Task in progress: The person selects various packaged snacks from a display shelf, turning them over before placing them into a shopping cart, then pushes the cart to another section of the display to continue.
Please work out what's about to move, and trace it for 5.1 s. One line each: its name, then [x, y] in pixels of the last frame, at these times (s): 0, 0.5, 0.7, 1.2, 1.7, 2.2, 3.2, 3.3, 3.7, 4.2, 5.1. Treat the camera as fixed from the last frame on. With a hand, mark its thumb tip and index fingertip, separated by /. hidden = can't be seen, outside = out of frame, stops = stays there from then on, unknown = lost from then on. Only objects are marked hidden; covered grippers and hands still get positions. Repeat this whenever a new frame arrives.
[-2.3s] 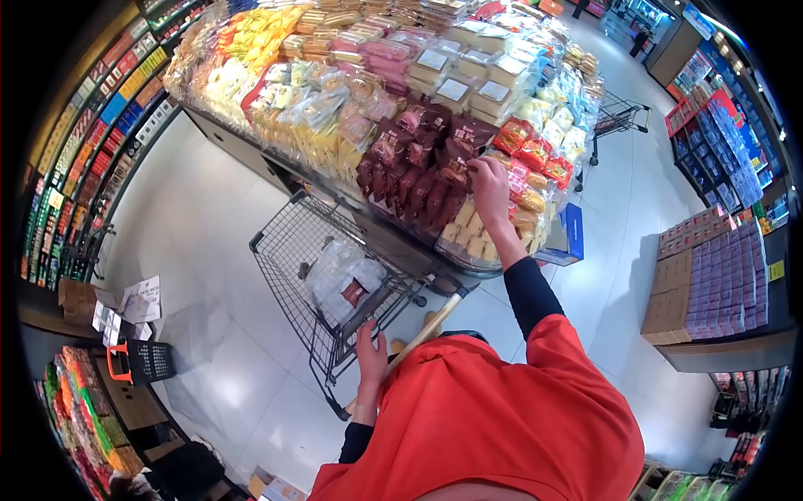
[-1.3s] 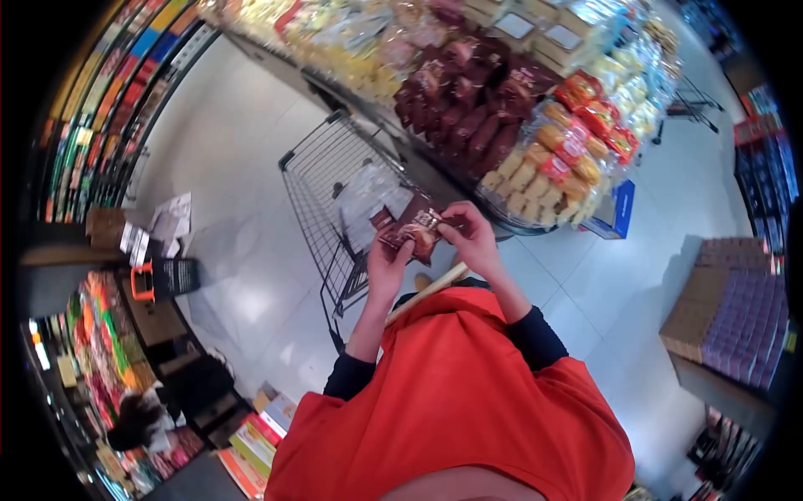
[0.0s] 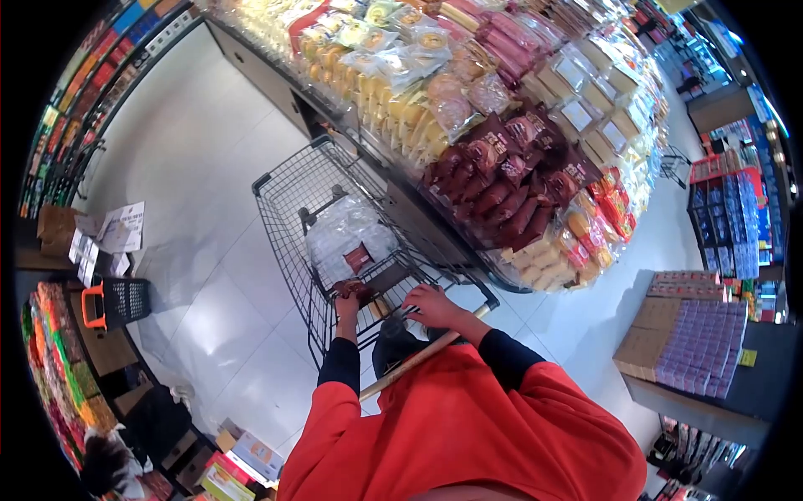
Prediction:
wire shopping cart: [345, 250] [336, 245] [336, 245] [330, 242] [303, 226] stops
maroon snack packet: [353, 292] [336, 277] [315, 269] stops
square cake packet with white label: [573, 116] [573, 116] [573, 116] [571, 76] [524, 122] [430, 228] [329, 251] [326, 253] [336, 259] [288, 237] [288, 237]
round pastry in clear wrapper: [489, 94] [489, 94] [489, 94] [489, 94] [489, 94] [489, 94] [489, 94] [488, 93] [482, 91] [413, 93] [320, 167]
left hand: [352, 291]/[349, 291] [357, 283]/[353, 279] [377, 293]/[377, 282] [416, 318]/[411, 302] [423, 295]/[421, 274] [425, 251]/[398, 216] [323, 247]/[323, 248] [329, 252]/[324, 256] [338, 261]/[331, 263] [334, 245]/[323, 239] [304, 211]/[284, 194]
right hand: [411, 319]/[407, 310] [428, 252]/[425, 241] [532, 135]/[541, 126] [565, 92]/[577, 81] [559, 162]/[563, 147] [461, 235]/[431, 223] [443, 157]/[444, 133] [471, 112]/[476, 89] [477, 86]/[491, 62] [419, 78]/[426, 69] [320, 176]/[320, 144]

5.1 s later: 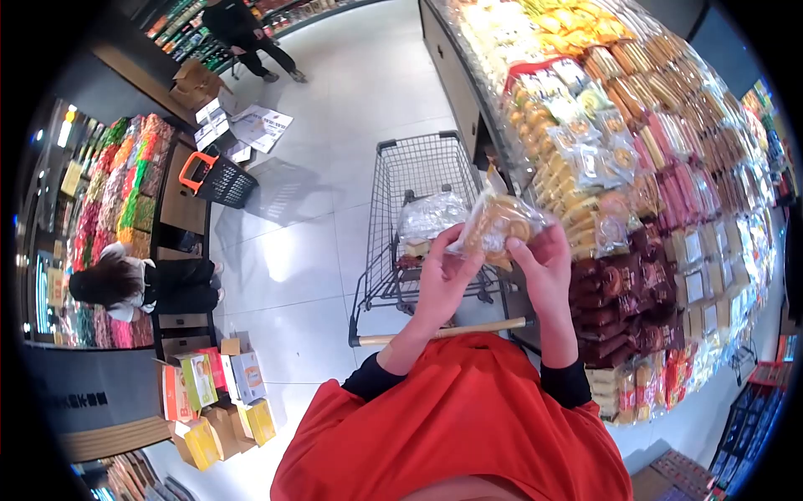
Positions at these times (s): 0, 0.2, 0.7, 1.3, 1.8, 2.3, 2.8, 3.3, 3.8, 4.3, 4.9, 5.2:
wire shopping cart: [424, 225] [424, 225] [424, 225] [424, 225] [424, 225] [433, 214] [434, 202] [434, 202] [434, 202] [434, 202] [436, 197] [438, 187]
round pastry in clear wrapper: [504, 227] [491, 235] [455, 235] [450, 228] [453, 264] [446, 236] stops
small cookie in white-clear wrapper: [621, 159] [621, 159] [621, 159] [621, 159] [621, 159] [621, 159] [625, 157] [627, 143] [476, 200] [519, 204] [435, 228] [421, 231]
left hand: [478, 256]/[466, 229] [461, 256]/[445, 214] [432, 253]/[420, 208] [435, 223]/[436, 223] [451, 303]/[446, 289] [454, 304]/[451, 298] [463, 278]/[468, 266] [479, 269]/[482, 253] [471, 210]/[466, 196] [512, 222]/[504, 197] [431, 236]/[425, 229] [421, 233]/[416, 231]
right hand: [509, 243]/[521, 217] [496, 251]/[504, 232] [465, 255]/[458, 250] [461, 228]/[460, 216] [452, 247]/[459, 250] [528, 182]/[532, 177] [616, 166]/[634, 161] [624, 160]/[633, 153] [506, 229]/[511, 208] [529, 215]/[541, 190] [503, 280]/[503, 260] [504, 273]/[502, 263]

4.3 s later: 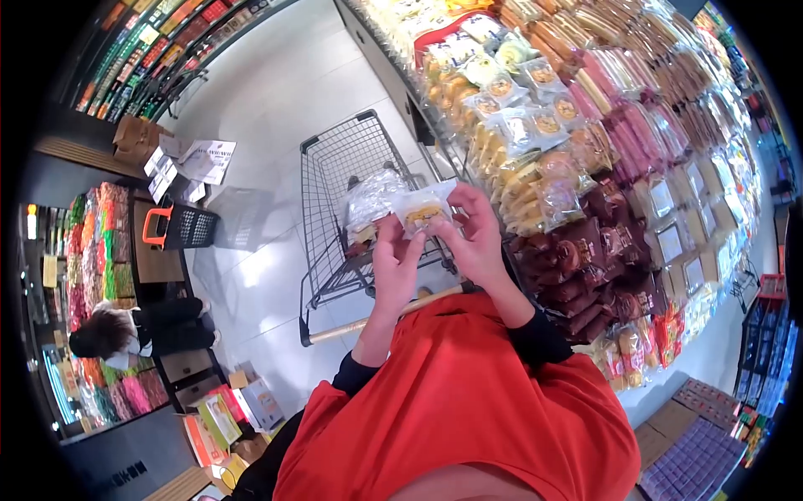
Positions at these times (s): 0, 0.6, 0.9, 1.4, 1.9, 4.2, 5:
wire shopping cart: [361, 207] [369, 202] [369, 190] [350, 177] [341, 172] [304, 189] [327, 143]
small cookie in white-clear wrapper: [425, 210] [377, 232] [369, 234] [371, 227] hidden hidden hidden
left hand: [421, 233]/[407, 207] [374, 241]/[368, 236] [368, 237]/[364, 236] [366, 228]/[360, 230] [388, 213]/[387, 206] [390, 226]/[385, 219] [398, 146]/[406, 128]
right hand: [435, 224]/[444, 191] [453, 273]/[449, 250] [454, 264]/[450, 253] [433, 237]/[432, 231] [502, 105]/[499, 92] [650, 137]/[661, 128] [499, 112]/[492, 103]

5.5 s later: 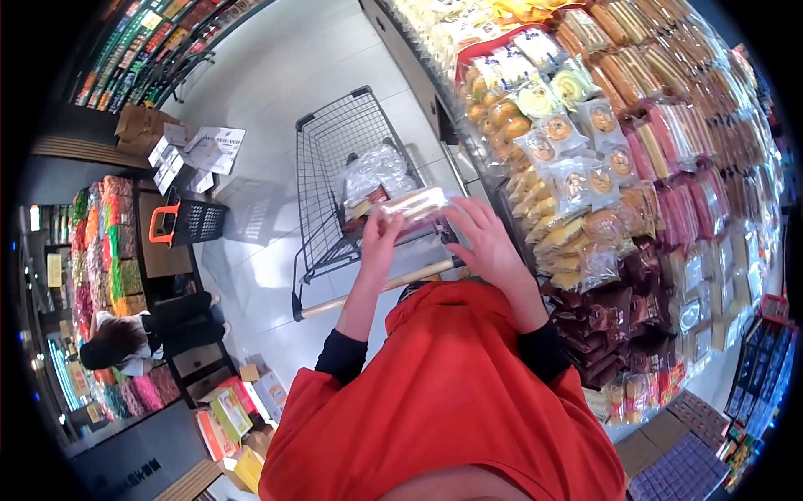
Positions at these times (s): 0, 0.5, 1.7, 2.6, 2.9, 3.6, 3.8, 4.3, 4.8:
wire shopping cart: [359, 188] [373, 175] [330, 157] [299, 151] [292, 142] [313, 149] [319, 148] [338, 139] [338, 139]
pink layered cake packet: [415, 208] [364, 214] [374, 177] stops
white and blue snack packet: [514, 68] [514, 68] [516, 62] [500, 61] [366, 163] [312, 204] [319, 198] hidden hidden
left hand: [397, 216]/[396, 207] [369, 221]/[361, 209] [381, 228]/[383, 214] [369, 212]/[368, 215] [337, 176]/[342, 165] [310, 203]/[306, 196] [315, 196]/[312, 190] [335, 184]/[337, 186] [362, 172]/[359, 174]
right hand: [454, 243]/[449, 212] [455, 271]/[447, 255] [498, 62]/[513, 43] [463, 68]/[495, 41] [347, 176]/[350, 133] [380, 193]/[382, 192] [380, 187]/[381, 185] [417, 90]/[419, 80] [523, 18]/[525, 7]

